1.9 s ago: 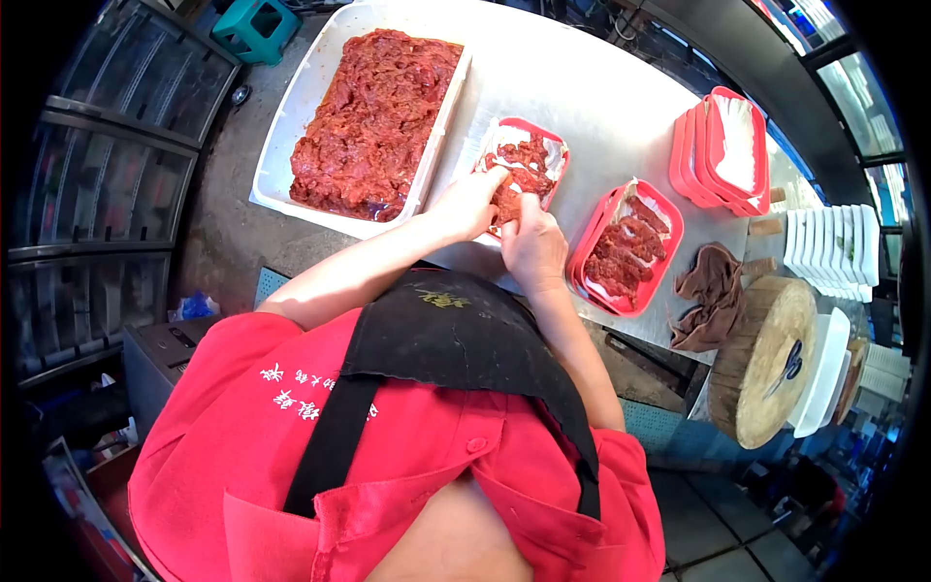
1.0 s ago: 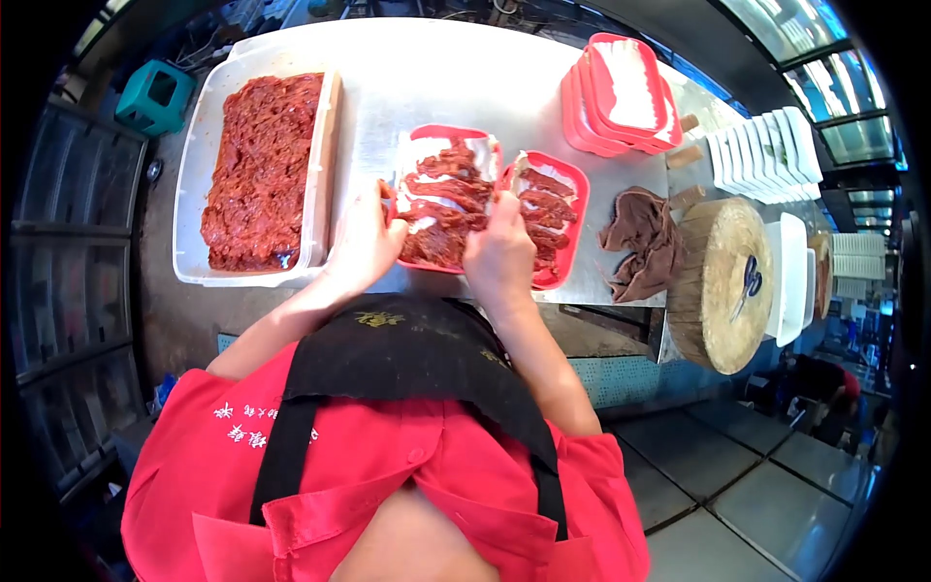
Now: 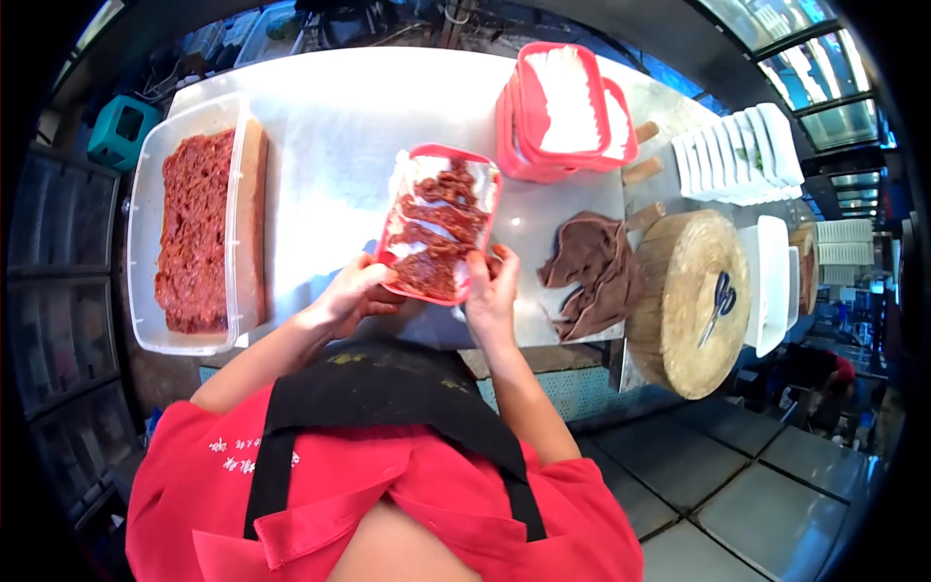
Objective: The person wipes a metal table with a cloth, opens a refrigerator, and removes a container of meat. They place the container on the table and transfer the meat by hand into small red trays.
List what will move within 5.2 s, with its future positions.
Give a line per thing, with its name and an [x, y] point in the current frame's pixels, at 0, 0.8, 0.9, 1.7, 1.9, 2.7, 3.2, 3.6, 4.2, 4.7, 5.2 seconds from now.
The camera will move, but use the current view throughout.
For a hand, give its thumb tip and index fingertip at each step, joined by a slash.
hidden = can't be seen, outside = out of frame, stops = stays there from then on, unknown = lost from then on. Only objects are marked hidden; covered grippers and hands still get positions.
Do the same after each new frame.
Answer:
red tray with cabbage and meat: [439, 223] [405, 73] stops
stack of red trays of meat: [436, 247] [395, 129] stops
red tray lined with cabbage: [563, 100] [558, 107] [556, 105] [457, 234] [367, 258] [314, 282] stops
red tray lined with cabbage: [527, 141] [528, 150] [525, 147] [447, 252] [363, 278] [303, 314] stops
marinated meat slice: hidden hidden hidden hidden hidden [188, 239] [161, 229] [244, 201] [343, 236] [309, 216] [314, 211]
left hand: [390, 267]/[394, 265] [497, 105]/[487, 125] [507, 78]/[493, 102] [385, 191]/[399, 188] [284, 239]/[301, 237] [177, 259]/[180, 248] [128, 255]/[135, 244] [196, 220]/[206, 207] [316, 210]/[318, 206] [202, 237]/[202, 219] [176, 249]/[176, 259]
right hand: [472, 254]/[493, 245] [618, 100]/[596, 91] [615, 98]/[599, 89] [537, 221]/[511, 193] [407, 242]/[416, 210] [373, 251]/[381, 227] [162, 252]/[166, 221] [199, 196]/[201, 188] [335, 202]/[340, 204] [299, 224]/[298, 206] [241, 249]/[239, 223]

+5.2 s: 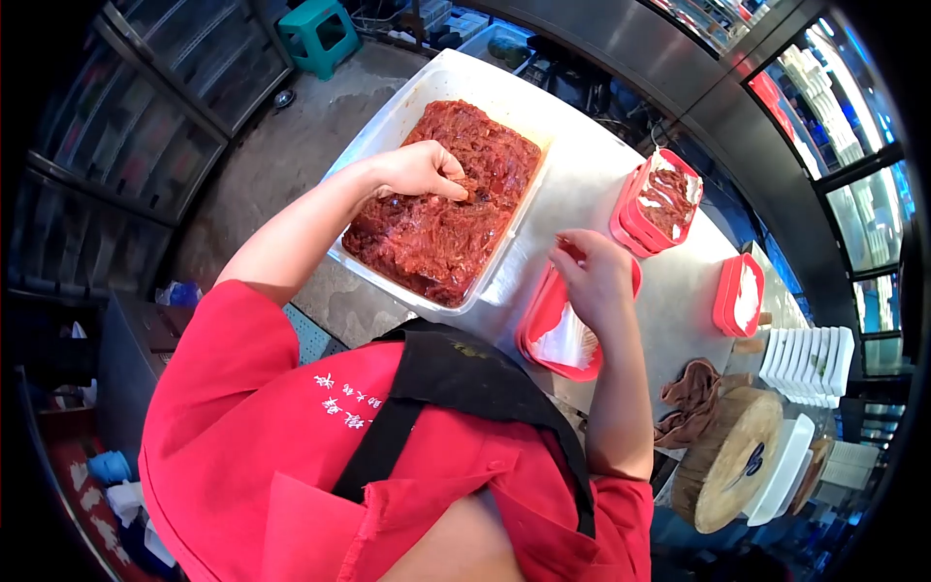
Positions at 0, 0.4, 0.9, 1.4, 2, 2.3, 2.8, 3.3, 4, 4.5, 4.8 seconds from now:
marinated meat slice: [468, 189] [544, 216] [593, 298] stops
marinated meat slice: hidden hidden hidden hidden hidden [413, 164] [579, 249] [592, 309] [582, 315] stops
left hand: [463, 196]/[453, 203] [554, 215]/[561, 224] [602, 294]/[609, 288] [583, 284]/[579, 281] [398, 184]/[399, 176] [407, 164]/[420, 160] [590, 233]/[604, 223] [588, 309]/[599, 292] [485, 161]/[497, 151] [449, 151]/[463, 155] [444, 153]/[452, 157]
right hand: [561, 255]/[566, 234] [578, 212]/[576, 196] [617, 290]/[620, 290] [612, 290]/[615, 289] [602, 286]/[605, 277] [581, 267]/[586, 256] [598, 245]/[593, 230] [609, 320]/[609, 304] [596, 309]/[600, 301] [532, 236]/[536, 231] [455, 158]/[467, 149]

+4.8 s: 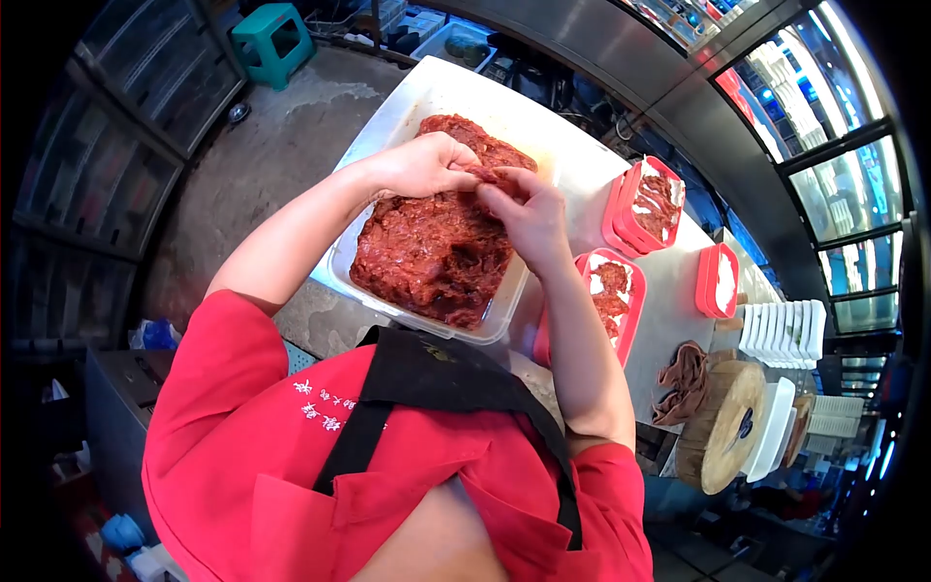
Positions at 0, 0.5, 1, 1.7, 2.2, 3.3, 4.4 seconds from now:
marinated meat slice: [484, 179] [491, 194] [577, 234] [575, 323] [568, 327] stops
marinated meat slice: hidden hidden hidden hidden hidden [596, 301] [597, 355]
left hand: [473, 184]/[479, 188] [466, 182]/[455, 197] [595, 257]/[601, 250] [585, 347]/[586, 339] [472, 207]/[468, 196] [601, 322]/[615, 314] [592, 286]/[589, 267]
right hand: [485, 190]/[491, 178] [506, 209]/[497, 197] [624, 254]/[613, 262] [617, 348]/[618, 344] [602, 327]/[606, 324] [627, 350]/[624, 336] [637, 355]/[629, 365]

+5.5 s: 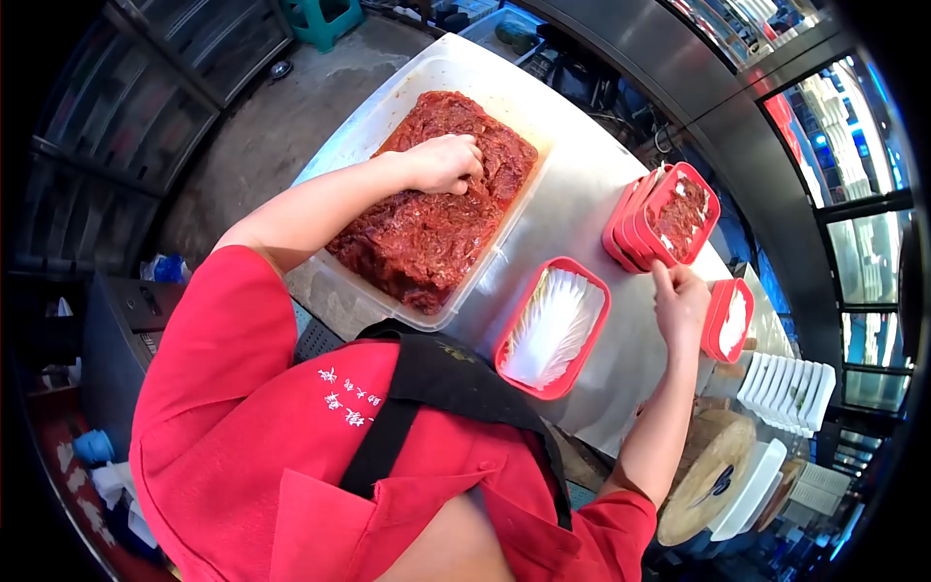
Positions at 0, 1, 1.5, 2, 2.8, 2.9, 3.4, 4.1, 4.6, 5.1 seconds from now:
marinated meat slice: [477, 178] [453, 180] [538, 238] [573, 290] [584, 285] [585, 284] [567, 278] hidden hidden [570, 279]
marinated meat slice: hidden hidden hidden hidden hidden hidden hidden [485, 228] [590, 302] [573, 315]
left hand: [461, 187]/[476, 177] [432, 170]/[443, 169] [538, 250]/[550, 247] [570, 313]/[575, 307] [568, 286]/[589, 279] [576, 284]/[591, 282] [466, 190]/[479, 183] [477, 218]/[489, 219] [589, 308]/[592, 307] [554, 311]/[550, 305]
right hand: [656, 266]/[662, 286] [453, 170]/[453, 164] [567, 256]/[565, 237] [591, 316]/[595, 308] [614, 312]/[617, 300] [611, 307]/[615, 298] [589, 307]/[588, 302] [529, 275]/[533, 257] [602, 315]/[597, 309] [584, 322]/[588, 321]

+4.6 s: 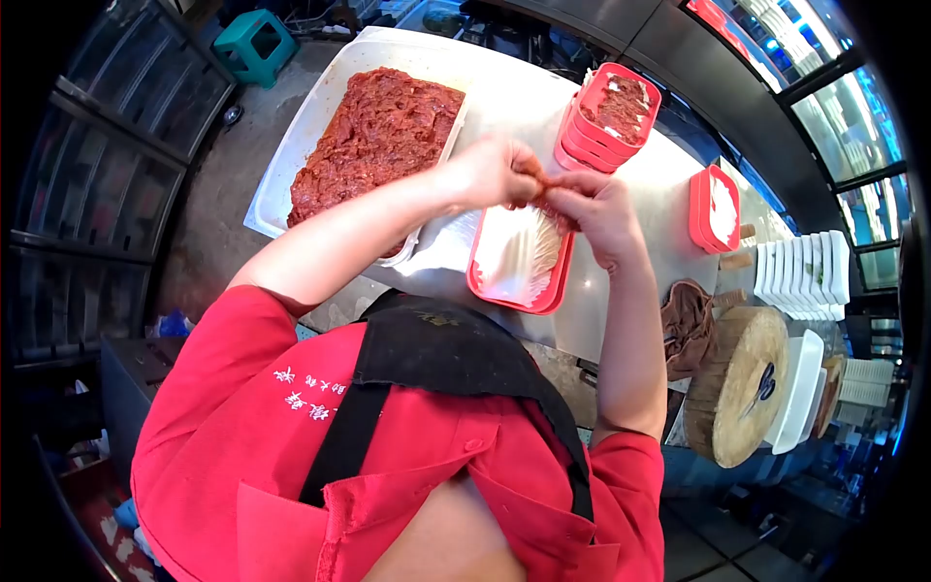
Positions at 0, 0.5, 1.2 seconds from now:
marinated meat slice: [535, 186] [535, 219] [507, 210]
left hand: [536, 192]/[540, 192] [514, 220]/[510, 216] [389, 129]/[397, 119]
right hand: [551, 193]/[546, 191] [549, 223]/[554, 223] [521, 202]/[532, 198]

